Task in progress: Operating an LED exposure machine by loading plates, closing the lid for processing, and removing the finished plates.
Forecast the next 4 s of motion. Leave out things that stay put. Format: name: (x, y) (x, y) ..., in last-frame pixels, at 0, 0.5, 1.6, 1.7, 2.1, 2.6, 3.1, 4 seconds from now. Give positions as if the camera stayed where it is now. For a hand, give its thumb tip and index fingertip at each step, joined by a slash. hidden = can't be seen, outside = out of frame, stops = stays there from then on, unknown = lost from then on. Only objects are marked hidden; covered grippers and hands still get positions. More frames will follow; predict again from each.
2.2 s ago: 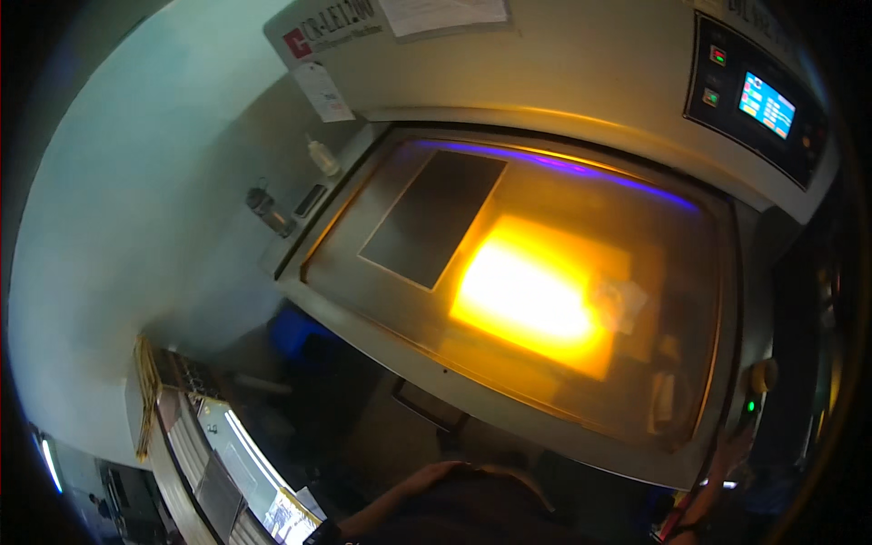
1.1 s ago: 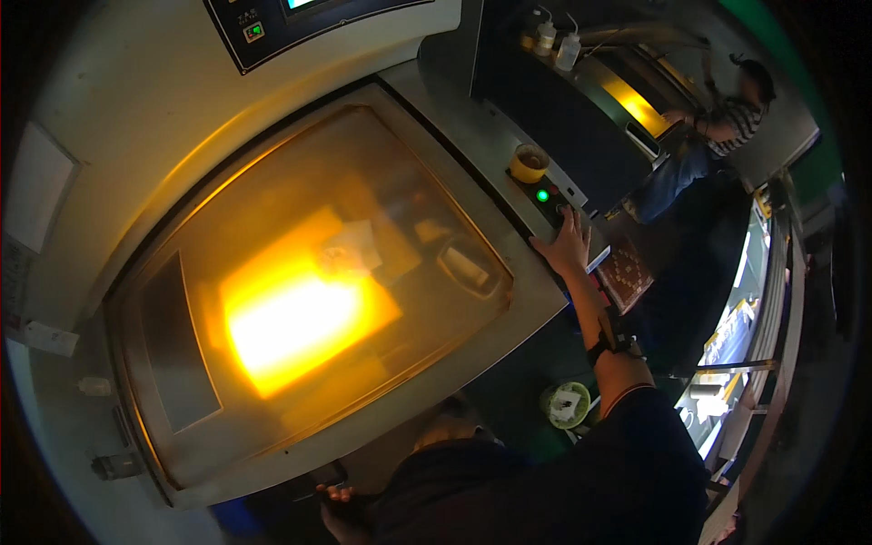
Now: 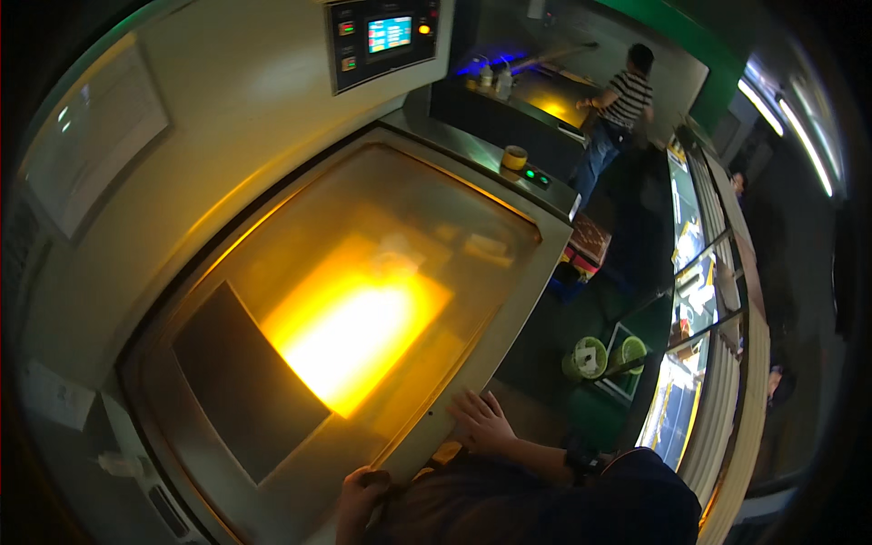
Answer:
exposure tray with clear hinged lid: (347, 334) (322, 345) (251, 310) (252, 302) (236, 270) hidden hidden hidden
exposure tray with clear hinged lid: hidden hidden hidden hidden (278, 323) (322, 320) (331, 334) (319, 323)
left hand: (382, 486)/(383, 479) (353, 496)/(362, 499) (366, 520)/(371, 517) (366, 522)/(369, 519) (398, 513)/(372, 498) (425, 407)/(411, 390) (472, 440)/(453, 442) (448, 370)/(409, 412)
right hand: (456, 435)/(451, 406) (469, 430)/(457, 406) (364, 312)/(360, 286) (369, 316)/(365, 288) (489, 410)/(481, 396) (515, 426)/(511, 413) (489, 400)/(475, 394) (433, 287)/(434, 269)

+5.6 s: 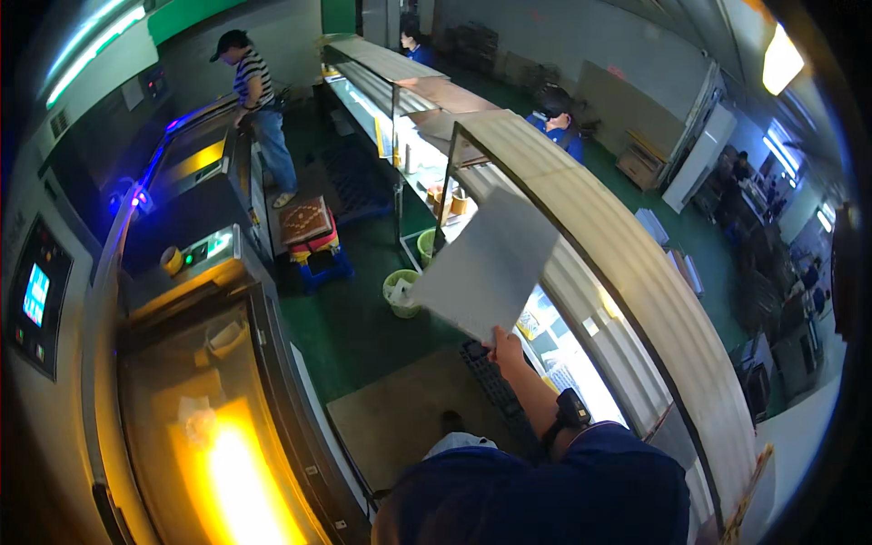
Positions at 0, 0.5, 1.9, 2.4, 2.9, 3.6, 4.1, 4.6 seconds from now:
gray patterned plate: (488, 264) (494, 227) stops
left hand: outside (400, 470)/(407, 471) (420, 527)/(419, 516) (501, 512)/(494, 506) (531, 502)/(530, 504) (435, 492)/(438, 489) (375, 493)/(379, 485) (388, 493)/(386, 492)
right hand: (495, 325)/(490, 333) (479, 299)/(475, 304) (462, 533)/(443, 533) (527, 519)/(515, 516) (550, 500)/(539, 503) (471, 511)/(459, 495) (402, 518)/(394, 508) (446, 487)/(438, 484)

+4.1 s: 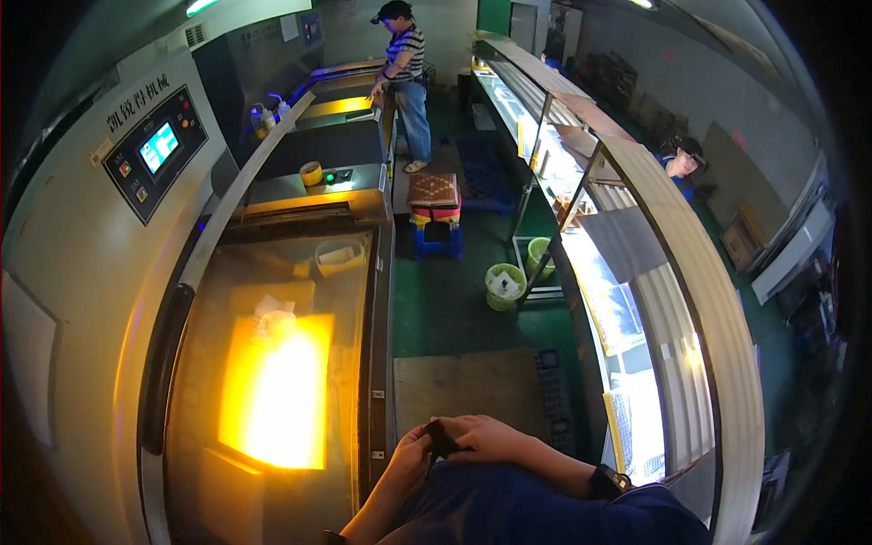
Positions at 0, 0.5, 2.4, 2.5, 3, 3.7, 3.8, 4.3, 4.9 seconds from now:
gray patterned plate: hidden hidden (667, 172) (667, 172) (640, 183) (296, 354) (297, 372) (252, 379) (252, 379)
exposure tray with clear hinged lid: (170, 347) (170, 347) (170, 347) (170, 347) (170, 347) (170, 347) (170, 347) (170, 347) (143, 435)
left hand: (434, 431)/(440, 427) (440, 441)/(437, 440) (397, 430)/(392, 427) (433, 428)/(428, 425) (436, 420)/(431, 416) (399, 465)/(398, 466) (400, 475)/(400, 477) (478, 448)/(475, 453) (469, 479)/(469, 480)
right hand: (454, 460)/(449, 449) (516, 437)/(509, 433) (546, 282)/(544, 256) (609, 259)/(617, 219) (643, 232)/(642, 218) (357, 348)/(339, 352) (341, 369)/(322, 372) (319, 392)/(295, 387) (176, 343)/(149, 321)

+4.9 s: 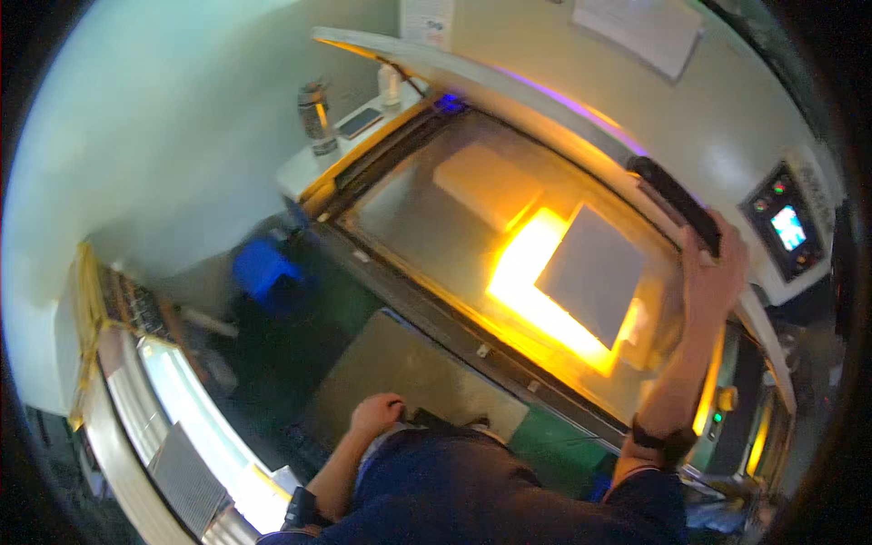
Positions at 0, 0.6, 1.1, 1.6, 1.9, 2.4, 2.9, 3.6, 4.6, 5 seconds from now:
yellow squeegee: hidden hidden hidden hidden hidden hidden (503, 399) (542, 386) (584, 293) (614, 298)
exposure tray with clear hinged lid: (599, 143) (542, 239) (551, 269) (569, 281) stops
left hand: (403, 404)/(400, 403) (527, 339)/(535, 337) (445, 346)/(460, 362) (429, 370)/(442, 378) (441, 362)/(451, 371) (456, 406)/(456, 405) (371, 453)/(367, 447) (490, 367)/(508, 353) (541, 263)/(557, 257) (577, 276)/(592, 270)
right hand: (691, 233)/(712, 213) (547, 381)/(562, 368) (588, 333)/(595, 322) (593, 333)/(601, 319) (591, 328)/(601, 313) (515, 433)/(517, 423) (522, 405)/(530, 397) (575, 425)/(579, 401) (611, 319)/(609, 302) (636, 333)/(633, 310)

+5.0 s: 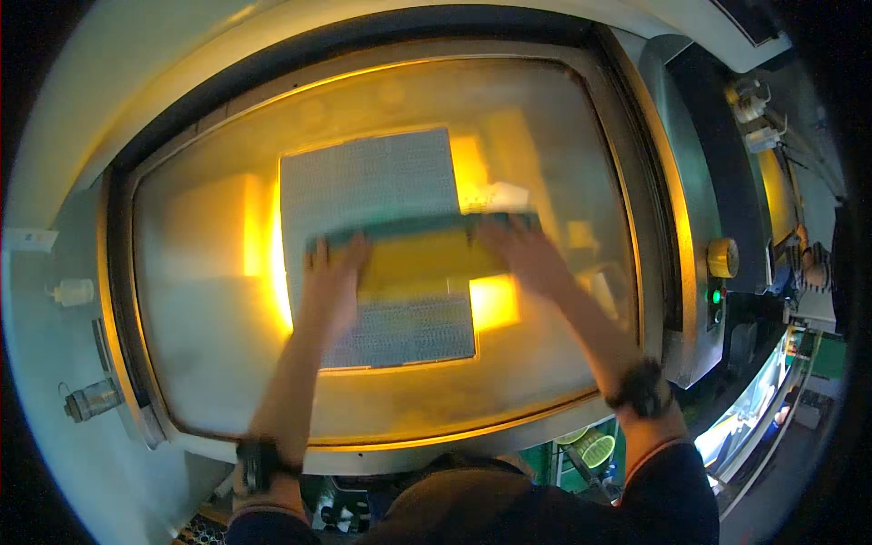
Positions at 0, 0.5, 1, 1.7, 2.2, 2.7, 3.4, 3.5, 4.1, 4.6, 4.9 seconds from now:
yellow squeegee: (422, 256) (400, 109) (434, 419) (409, 388) (428, 126) (480, 407) (416, 466) (411, 459) (379, 387) (377, 370) (377, 370)
exposure tray with clear hinged lid: hidden hidden hidden hidden hidden hidden hidden hidden (297, 80) (297, 80) (344, 161)
left hand: (342, 287)/(356, 251) (320, 132)/(337, 103) (361, 432)/(380, 401) (316, 402)/(338, 367) (345, 190)/(353, 157) (404, 443)/(414, 404) (365, 482)/(365, 459) (364, 478)/(365, 455) (329, 415)/(343, 387) (332, 357)/(337, 346) (257, 343)/(295, 323)
right hand: (501, 264)/(471, 237) (469, 111)/(439, 90) (519, 417)/(505, 388) (666, 327)/(705, 304) (685, 316)/(712, 308) (686, 290)/(704, 286) (520, 439)/(524, 427) (518, 443)/(521, 432) (491, 440)/(495, 425) (463, 505)/(467, 495) (478, 494)/(480, 483)

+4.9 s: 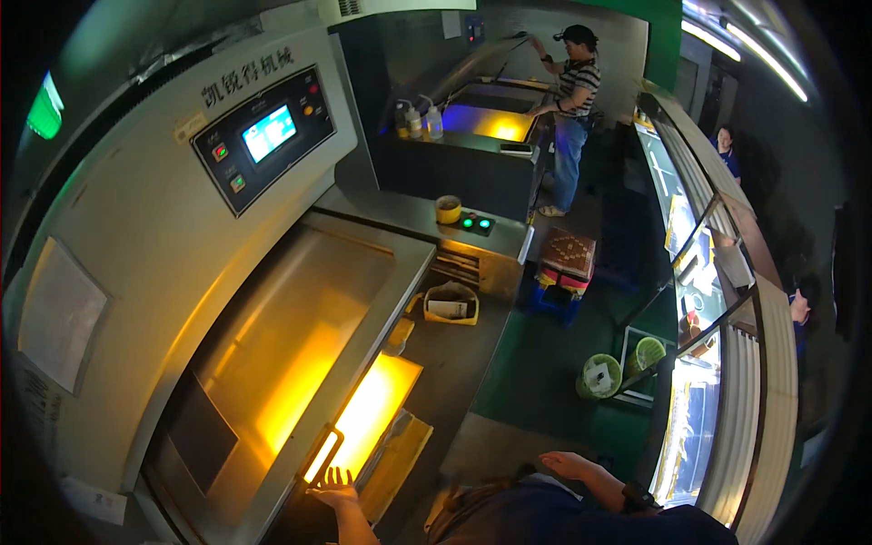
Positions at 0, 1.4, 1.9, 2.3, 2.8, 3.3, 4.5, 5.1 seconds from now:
dark plate with pale border: (199, 431) (199, 431) (251, 475) (255, 469) (443, 529) outside hidden hidden
exposure tray with clear hinged lid: (272, 368) (126, 502) stops
left hand: (304, 493)/(319, 470) (251, 525)/(255, 493) outside (265, 531)/(259, 521) outside outside outside outside
right hand: (543, 463)/(541, 459) (540, 500)/(536, 494) (463, 544)/(465, 533) outside outside outside outside outside

